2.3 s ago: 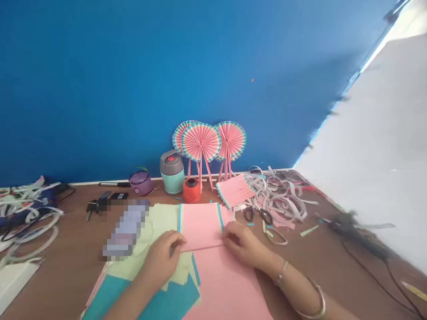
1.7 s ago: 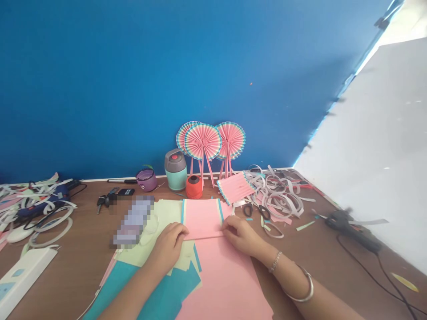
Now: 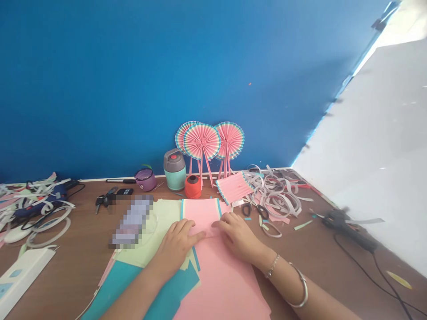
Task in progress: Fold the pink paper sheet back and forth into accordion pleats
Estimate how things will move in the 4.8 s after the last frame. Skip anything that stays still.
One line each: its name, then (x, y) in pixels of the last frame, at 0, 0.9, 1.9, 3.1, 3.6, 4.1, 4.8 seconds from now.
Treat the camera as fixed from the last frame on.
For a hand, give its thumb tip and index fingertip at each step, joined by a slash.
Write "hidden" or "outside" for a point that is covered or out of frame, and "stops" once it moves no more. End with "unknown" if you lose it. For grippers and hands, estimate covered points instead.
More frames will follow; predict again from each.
pink paper sheet with teal edge strips: (202, 219) (201, 217) (188, 216) (203, 221) stops
left hand: (184, 238)/(205, 233) (163, 232)/(175, 233) (179, 232)/(189, 216) (184, 236)/(189, 240) (184, 232)/(187, 236) (183, 234)/(188, 237) (185, 239)/(205, 234)
right hand: (229, 233)/(213, 228) (227, 234)/(222, 238) (223, 251)/(218, 247) (225, 232)/(218, 234) (226, 231)/(223, 234) (228, 233)/(225, 236) (220, 238)/(206, 238)

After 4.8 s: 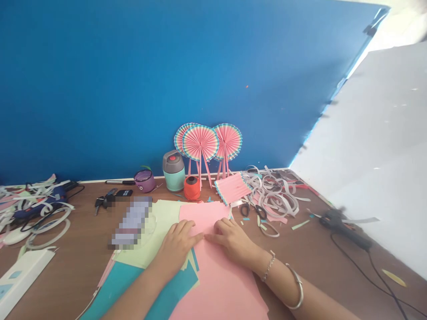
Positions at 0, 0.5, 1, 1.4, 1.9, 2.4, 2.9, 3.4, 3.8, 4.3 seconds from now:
pink paper sheet with teal edge strips: (201, 221) (200, 222) (202, 216) (186, 207) (202, 224) stops
left hand: (185, 239)/(204, 234) (169, 239)/(182, 244) (184, 243)/(194, 245) (182, 231)/(188, 230) (196, 242)/(202, 241) (187, 237)/(190, 239) (186, 236)/(190, 241) (184, 235)/(189, 238) (183, 234)/(185, 238) (184, 233)/(186, 236)
right hand: (219, 238)/(205, 238) (231, 241)/(221, 243) (227, 232)/(218, 232) (222, 244)/(210, 240) (221, 237)/(216, 241) (226, 237)/(214, 239) (228, 238)/(223, 238) (228, 233)/(226, 237) (228, 231)/(225, 234) (228, 231)/(224, 233)

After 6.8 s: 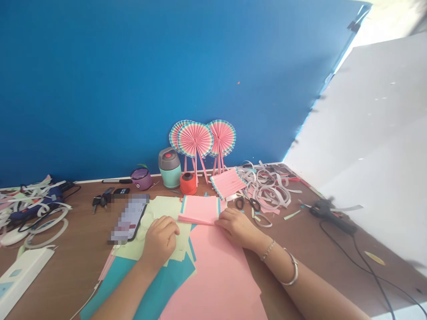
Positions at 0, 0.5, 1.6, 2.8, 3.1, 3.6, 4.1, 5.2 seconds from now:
pink paper sheet with teal edge strips: (200, 211) (196, 214) (198, 221) (198, 219) (198, 219) (198, 218) stops
left hand: (167, 230)/(177, 237) (194, 227)/(194, 236) (194, 233)/(197, 235) (179, 228)/(184, 229) (179, 229)/(185, 230) (179, 235)/(199, 230) (166, 230)/(180, 228) (189, 233)/(201, 220)
right hand: (225, 225)/(217, 227) (215, 236)/(206, 238) (215, 232)/(213, 235) (221, 226)/(217, 227) (221, 226)/(216, 227) (215, 231)/(203, 232) (223, 230)/(218, 233) (212, 240)/(204, 235)

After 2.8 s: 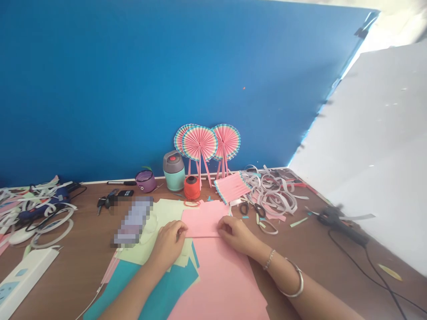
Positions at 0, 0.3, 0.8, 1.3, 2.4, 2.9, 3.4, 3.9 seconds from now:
left hand: (182, 233)/(187, 233) (182, 233)/(188, 235) (182, 239)/(202, 235) (169, 234)/(183, 232) (192, 237)/(205, 225) (190, 237)/(193, 242) (186, 234)/(189, 238) (185, 230)/(186, 236)
right hand: (225, 232)/(221, 233) (224, 232)/(220, 232) (219, 237)/(206, 237) (226, 235)/(221, 239) (216, 246)/(208, 240) (228, 237)/(217, 239) (226, 229)/(223, 232) (226, 227)/(224, 232)

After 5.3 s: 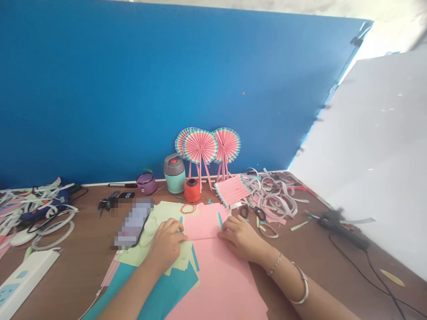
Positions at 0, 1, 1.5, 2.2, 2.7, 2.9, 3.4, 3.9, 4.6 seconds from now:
pink paper sheet with teal edge strips: (202, 227) (193, 222) (201, 228) (201, 228) (201, 227) (201, 227) (201, 226) (201, 226) (194, 229)
left hand: (173, 239)/(187, 243) (185, 235)/(196, 219) (189, 241)/(191, 247) (184, 236)/(187, 242) (184, 234)/(188, 238) (183, 234)/(188, 238) (180, 235)/(192, 229) (175, 238)/(192, 239) (194, 242)/(191, 252)
right hand: (228, 236)/(220, 239) (216, 251)/(207, 244) (223, 235)/(218, 239) (223, 231)/(220, 235) (223, 230)/(221, 232) (224, 230)/(220, 232) (223, 228)/(219, 228) (226, 233)/(213, 236) (222, 237)/(212, 238)

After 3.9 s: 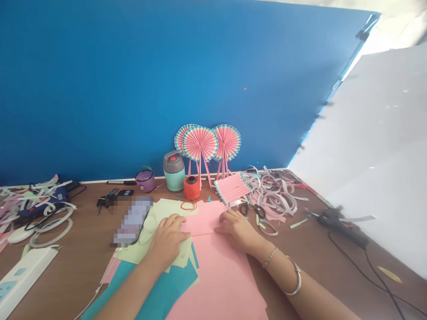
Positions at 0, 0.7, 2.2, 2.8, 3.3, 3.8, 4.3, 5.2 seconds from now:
left hand: (175, 235)/(192, 237) (194, 239)/(191, 249) (186, 237)/(188, 239) (180, 235)/(185, 236) (180, 232)/(185, 233) (180, 231)/(186, 234) (181, 234)/(194, 232) (179, 240)/(197, 234)
right hand: (226, 230)/(213, 233) (222, 234)/(212, 235) (224, 235)/(220, 237) (225, 232)/(223, 237) (224, 229)/(222, 233) (224, 229)/(221, 231) (223, 229)/(219, 230) (221, 237)/(211, 239)

